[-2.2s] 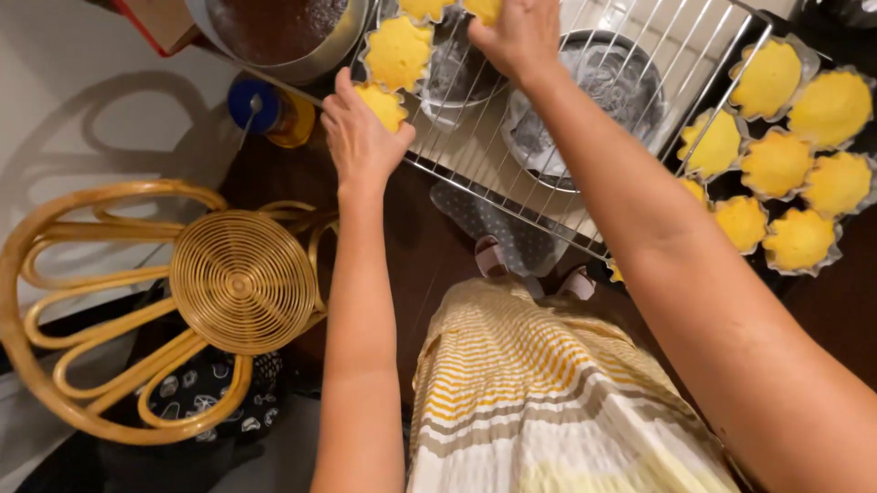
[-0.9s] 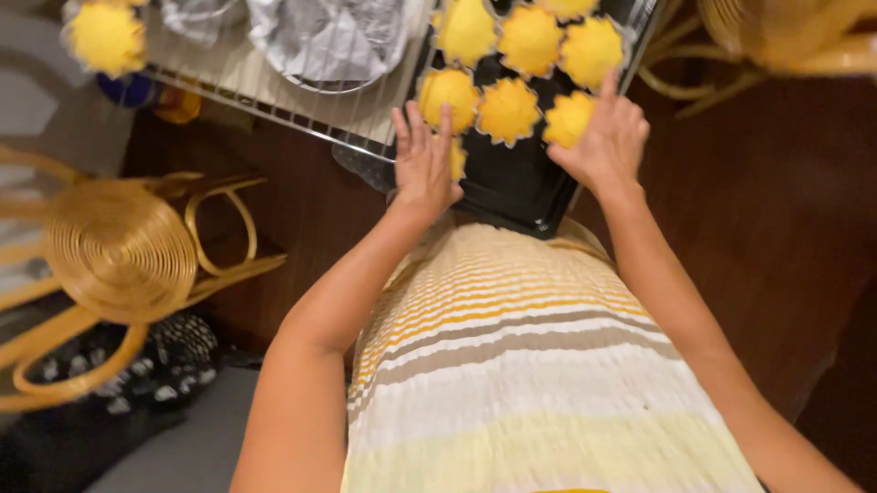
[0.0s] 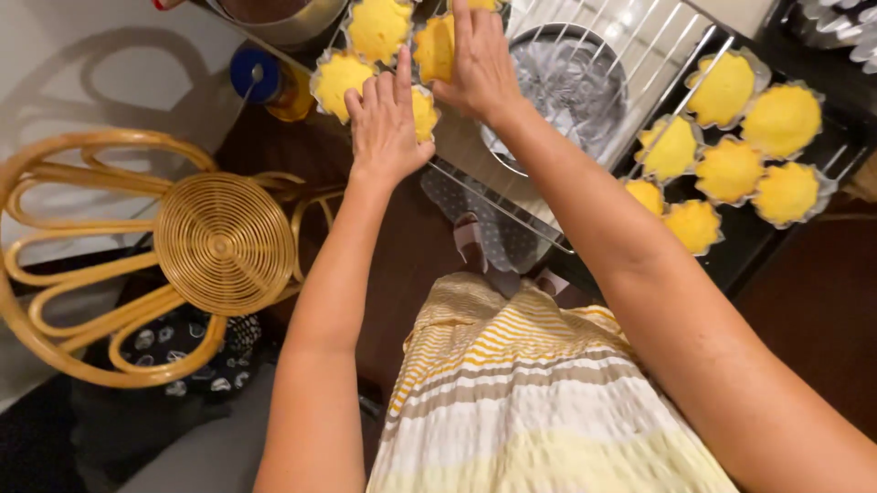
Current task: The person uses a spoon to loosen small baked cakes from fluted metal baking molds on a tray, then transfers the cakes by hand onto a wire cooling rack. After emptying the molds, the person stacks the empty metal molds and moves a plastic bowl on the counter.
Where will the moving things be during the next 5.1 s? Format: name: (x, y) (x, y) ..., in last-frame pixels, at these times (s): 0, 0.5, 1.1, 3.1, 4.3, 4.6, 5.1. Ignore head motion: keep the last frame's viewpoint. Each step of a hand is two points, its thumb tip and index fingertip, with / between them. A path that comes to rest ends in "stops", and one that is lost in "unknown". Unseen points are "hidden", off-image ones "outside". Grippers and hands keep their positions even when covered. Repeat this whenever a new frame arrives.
yellow cake in fluted mold: (415, 114) (437, 115) (373, 133) stops
yellow cake in fluted mold: (441, 48) (462, 43) (399, 70) stops
yellow cake in fluted mold: (641, 201) (641, 201) (670, 200) (545, 31) (500, 51) stops
yellow cake in fluted mold: (691, 227) (691, 227) (726, 217) outside hidden hidden hidden
yellow cake in fluted mold: (729, 170) (729, 170) (729, 170) (729, 170) (684, 190) (460, 183) (440, 172)
yellow cake in fluted mold: (787, 193) (787, 193) (787, 193) (787, 193) (812, 168) (509, 116) (462, 106)
left hand: (428, 143)/(396, 48) (449, 148)/(418, 52) (643, 249)/(674, 183) (563, 100)/outside (674, 223)/(698, 139) (481, 218)/(447, 145) (445, 206)/(419, 148)
right hand: (439, 81)/outside (445, 78)/outside (671, 245)/(765, 189) (704, 53)/(714, 69) (772, 203)/outside (513, 160)/(529, 73) (454, 143)/(475, 55)

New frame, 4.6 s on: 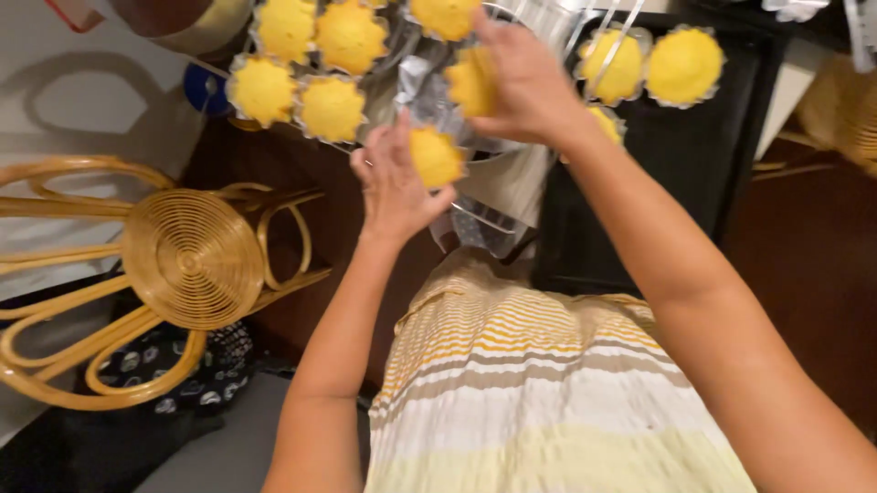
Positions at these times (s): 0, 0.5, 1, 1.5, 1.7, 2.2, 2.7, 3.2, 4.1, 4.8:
yellow cake in fluted mold: (432, 157) (403, 147) (380, 143) stops
yellow cake in fluted mold: (476, 82) (417, 76) (406, 75) stops
yellow cake in fluted mold: (684, 66) (684, 66) (713, 65) (740, 65) (743, 68) outside outside stops
yellow cake in fluted mold: (600, 127) (600, 127) (600, 127) (614, 133) (612, 132) (582, 130) (562, 128) (582, 132) (469, 45) (469, 45)
yellow cake in fluted mold: (611, 66) (611, 66) (611, 66) (611, 66) (611, 66) (611, 66) (611, 66) (611, 66) (611, 66) (552, 108)
left hand: (455, 188)/(407, 111) (417, 182)/(379, 119) (593, 218)/(624, 147) (594, 166)/(626, 114) (602, 157)/(630, 107) (613, 193)/(638, 129) (569, 202)/(535, 172) (588, 183)/(566, 150) (542, 149)/(533, 129) (561, 177)/(534, 128)
right hand: (481, 123)/(485, 22) (417, 113)/(425, 9) unknown

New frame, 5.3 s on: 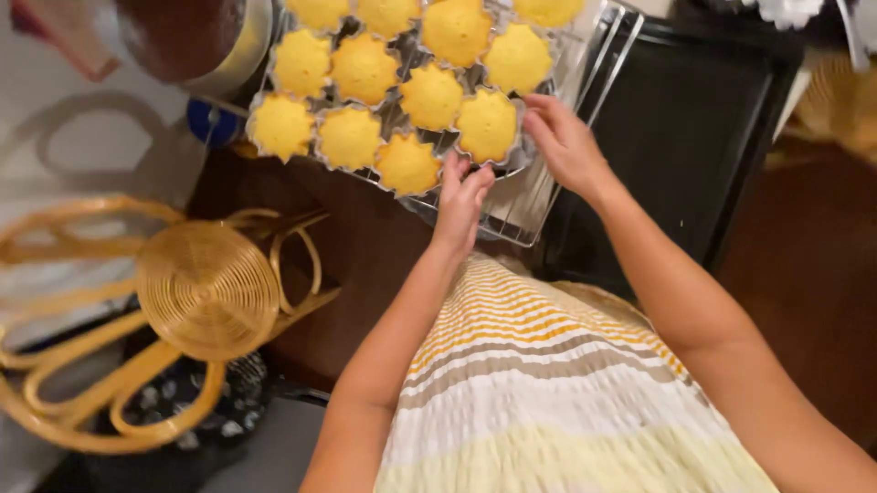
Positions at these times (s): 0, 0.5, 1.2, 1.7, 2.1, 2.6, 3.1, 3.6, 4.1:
yellow cake in fluted mold: (486, 125) (447, 372) stops
black baking tray: (658, 162) (676, 167) (565, 402) stops
rattan chair with white cloth: (839, 99) (839, 99) (839, 99) (839, 99) (831, 99) (843, 126) (874, 217) stops
left hand: (482, 174)/(464, 148) (539, 280)/(531, 265) (578, 295)/(572, 288) (778, 231)/(775, 217) (727, 155)/(715, 161) (649, 178)/(636, 183) (651, 221)/(588, 223) (657, 272)/(598, 264) (599, 340)/(585, 322)
right hand: (530, 120)/(529, 104) (722, 254)/(745, 238) (770, 354)/(773, 349) outside outside outside outside outside outside

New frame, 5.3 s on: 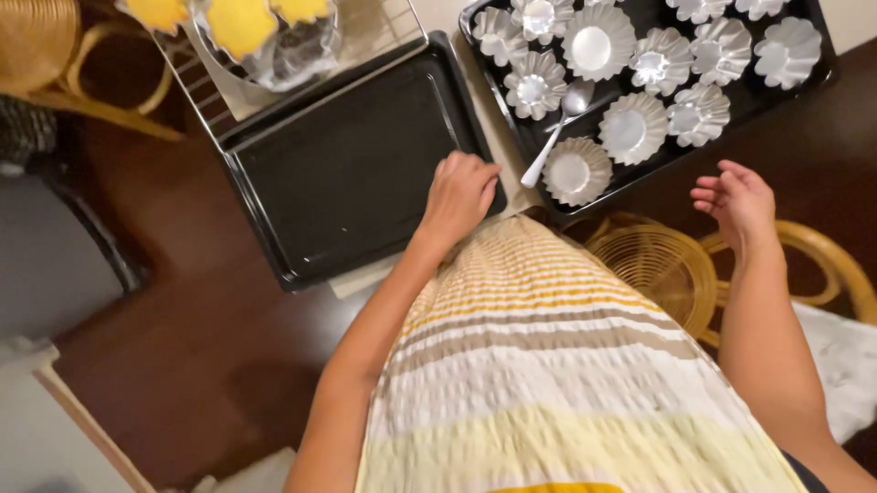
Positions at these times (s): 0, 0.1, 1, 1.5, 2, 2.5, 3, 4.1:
metal spoon: (556, 133) (556, 133) (526, 149) (341, 152) (344, 140) (334, 129) stops
black tray of empty fluted molds: (644, 75) (644, 75) (644, 75) (644, 75) (644, 75) (644, 75) outside outside
left hand: (490, 184)/(494, 173) (513, 172)/(512, 164) (490, 176)/(486, 177) (344, 190)/(344, 193) (363, 174)/(350, 178) (407, 136)/(384, 120) (387, 143)/(358, 127) outside
right hand: (721, 175)/(716, 166) (737, 165)/(732, 156) (719, 170)/(726, 168) (663, 184)/(657, 187) (620, 160)/(615, 162) outside outside outside

